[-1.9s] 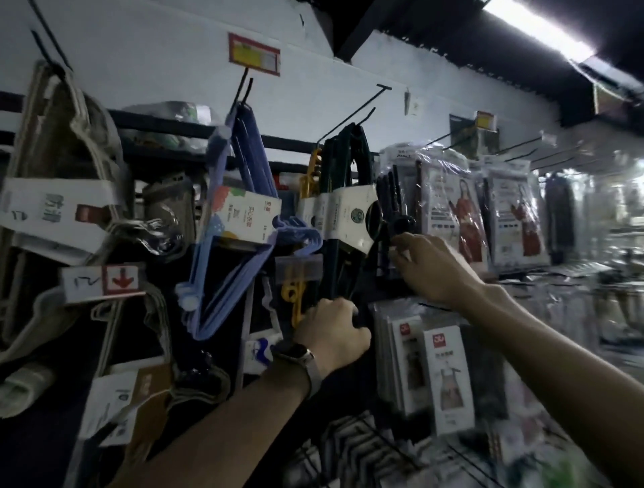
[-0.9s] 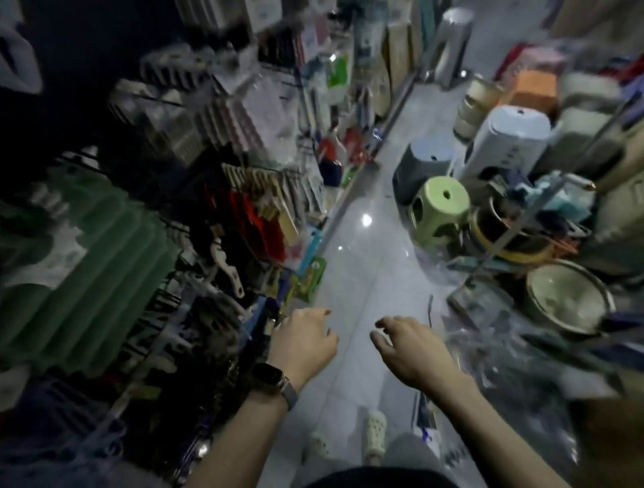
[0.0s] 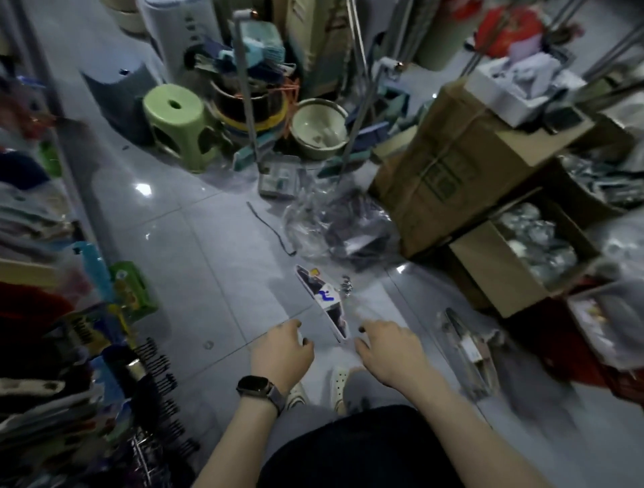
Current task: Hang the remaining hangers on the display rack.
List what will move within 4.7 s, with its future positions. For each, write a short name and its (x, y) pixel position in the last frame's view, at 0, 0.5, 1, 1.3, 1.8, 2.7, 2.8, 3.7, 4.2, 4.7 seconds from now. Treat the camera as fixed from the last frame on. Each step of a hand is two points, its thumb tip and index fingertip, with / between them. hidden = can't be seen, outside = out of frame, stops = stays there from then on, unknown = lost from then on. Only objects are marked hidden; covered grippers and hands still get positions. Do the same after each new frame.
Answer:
pink and blue hanger bundle with blue logo label: (323, 299) (323, 299) (323, 299) (323, 299) (326, 293) (284, 308) (284, 311) (281, 270) (250, 232) outside
pink and blue hanger bundle with blue logo label: hidden hidden hidden hidden hidden (325, 297) (325, 298) (330, 241) (327, 167) (218, 87)
left hand: (306, 335)/(300, 317) (349, 305)/(343, 300) (362, 267)/(355, 270) (343, 285)/(334, 286) (344, 291)/(309, 289) (301, 306)/(265, 308) (302, 308)/(265, 311) (307, 263)/(254, 268) (294, 213)/(195, 247) unknown
right hand: (357, 338)/(363, 333) (395, 306)/(400, 308) (397, 258)/(399, 264) (373, 276)/(370, 275) (352, 294)/(349, 290) (318, 309)/(335, 286) (319, 308)/(336, 288) (324, 256)/(334, 225) (332, 195)/(322, 146) (237, 155)/(192, 24)

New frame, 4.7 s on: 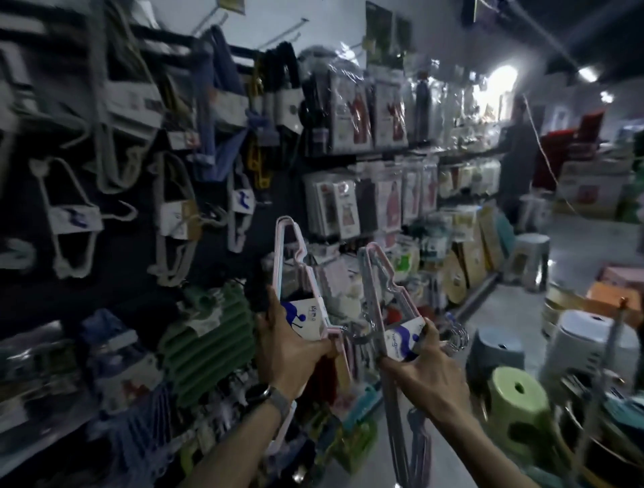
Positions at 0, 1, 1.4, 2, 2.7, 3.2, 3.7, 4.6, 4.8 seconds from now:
pink and blue hanger bundle with blue logo label: (301, 322) (196, 234) (232, 216) (235, 212) (231, 210) (225, 208) (225, 205) (250, 204) (261, 206)
pink and blue hanger bundle with blue logo label: (402, 342) (238, 227) (276, 200) (285, 181) (276, 174) (269, 173) (258, 176) (269, 160) (269, 160)
left hand: (331, 337)/(269, 286) (223, 252)/(171, 200) (255, 228)/(214, 191) (253, 228)/(217, 188) (249, 225)/(214, 187) (242, 226)/(204, 185) (241, 224)/(205, 181) (267, 216)/(232, 180) (276, 215)/(248, 179)
right hand: (383, 359)/(418, 326) (263, 256)/(292, 242) (283, 230)/(308, 224) (277, 207)/(299, 197) (271, 200)/(294, 185) (259, 200)/(284, 188) (240, 200)/(262, 191) (257, 182)/(250, 197) (260, 184)/(258, 189)

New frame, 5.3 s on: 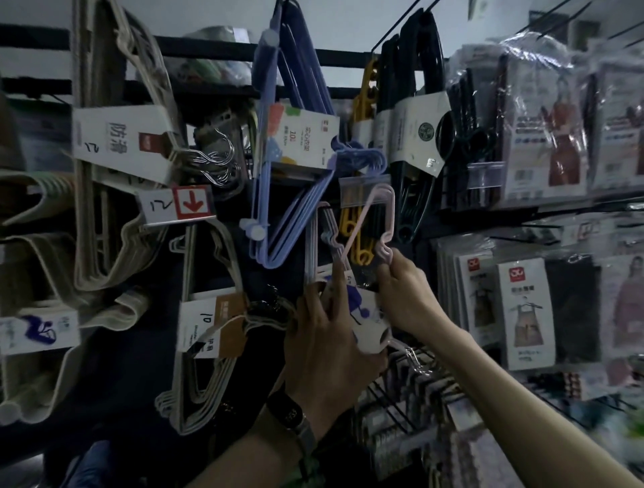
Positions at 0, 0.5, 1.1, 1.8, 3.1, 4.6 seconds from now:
pink and blue hanger bundle with blue logo label: (362, 318) (362, 321) (363, 334) (360, 324) (333, 301) hidden
left hand: (394, 338)/(337, 257) (403, 352)/(336, 263) (405, 360)/(338, 282) (395, 353)/(333, 276) (339, 319)/(311, 263) unknown
right hand: (384, 263)/(377, 275) (381, 262)/(373, 274) (375, 280)/(364, 287) (372, 263)/(357, 263) (345, 270)/(350, 265) unknown

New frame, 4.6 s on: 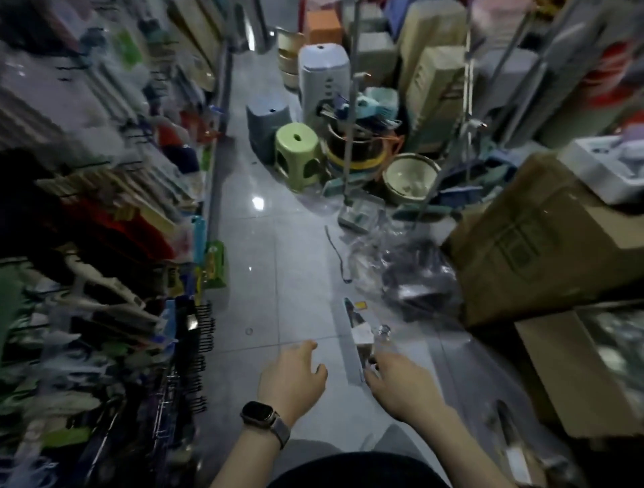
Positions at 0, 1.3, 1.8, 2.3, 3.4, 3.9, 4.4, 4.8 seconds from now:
light blue hanger bundle with white label: (361, 334) (361, 334) (361, 334) (363, 330) (325, 311) (332, 268) (312, 170) (267, 101)
light blue hanger bundle with white label: hidden hidden hidden hidden (363, 334) (379, 273) (372, 158) (347, 70)
left hand: (324, 358)/(317, 335) (379, 309)/(375, 308) (375, 329)/(360, 321) (380, 335)/(348, 320) (340, 311)/(309, 302) (351, 268)/(308, 257) (343, 175)/(271, 149) (309, 102)/(225, 68)
right hand: (368, 368)/(374, 374) (401, 315)/(402, 315) (387, 333)/(387, 325) (386, 347)/(387, 338) (351, 340)/(373, 331) (364, 278)/(390, 265) (356, 169)/(378, 136) (332, 89)/(346, 30)

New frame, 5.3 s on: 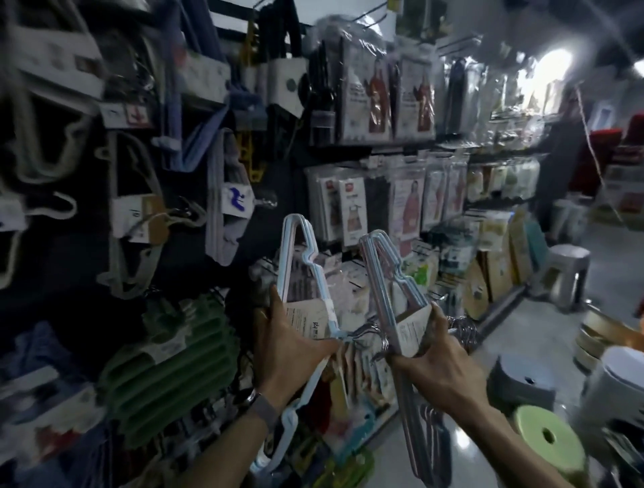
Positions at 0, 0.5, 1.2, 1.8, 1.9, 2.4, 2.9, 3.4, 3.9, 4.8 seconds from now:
light blue hanger bundle with white label: (306, 320) (240, 256) (217, 227) (212, 218) (208, 217) (201, 214) (192, 215) (200, 215) (242, 220) (258, 202)
light blue hanger bundle with white label: (411, 335) (328, 263) (288, 199) (278, 190) (277, 191) (264, 194) (241, 194) (243, 195) (238, 190) (238, 190)
left hand: (346, 340)/(272, 280) (275, 272)/(217, 221) (250, 233)/(186, 204) (247, 227)/(181, 190) (246, 229)/(181, 187) (237, 228)/(180, 182) (223, 229)/(162, 183) (230, 232)/(176, 180) (262, 235)/(220, 183) (249, 184)/(244, 163)
right hand: (383, 354)/(430, 301) (312, 279)/(348, 237) (275, 206)/(302, 178) (262, 197)/(296, 171) (260, 199)/(295, 172) (248, 204)/(283, 176) (220, 202)/(257, 181) (223, 207)/(258, 181) (242, 198)/(245, 205) (265, 165)/(270, 178)

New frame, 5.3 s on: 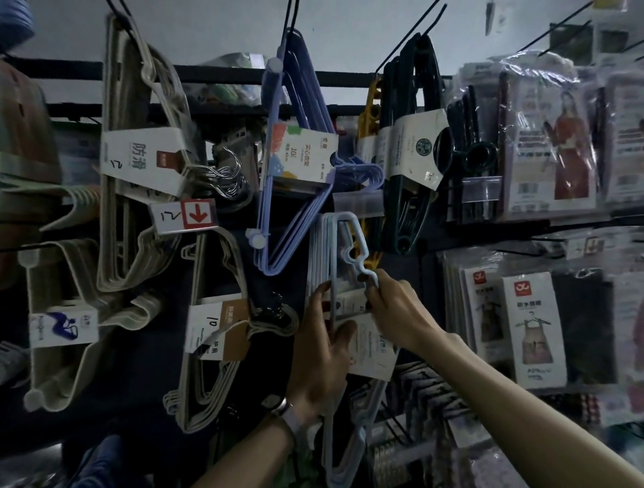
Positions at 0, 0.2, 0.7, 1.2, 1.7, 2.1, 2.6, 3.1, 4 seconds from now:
light blue hanger bundle with white label: (364, 345) (365, 345) (364, 333) (352, 322) (352, 323) (348, 320) (344, 323) (340, 320) hidden
left hand: (354, 319)/(334, 279) (357, 320)/(334, 280) (357, 307)/(335, 270) (344, 303)/(329, 273) (340, 306)/(323, 275) (336, 304)/(322, 275) (336, 342)/(323, 300) outside unknown
right hand: (366, 281)/(367, 291) (369, 283)/(368, 293) (365, 271)/(364, 282) (362, 282)/(365, 256) (367, 281)/(355, 260) (366, 280)/(357, 267) (358, 302)/(367, 278) outside unknown

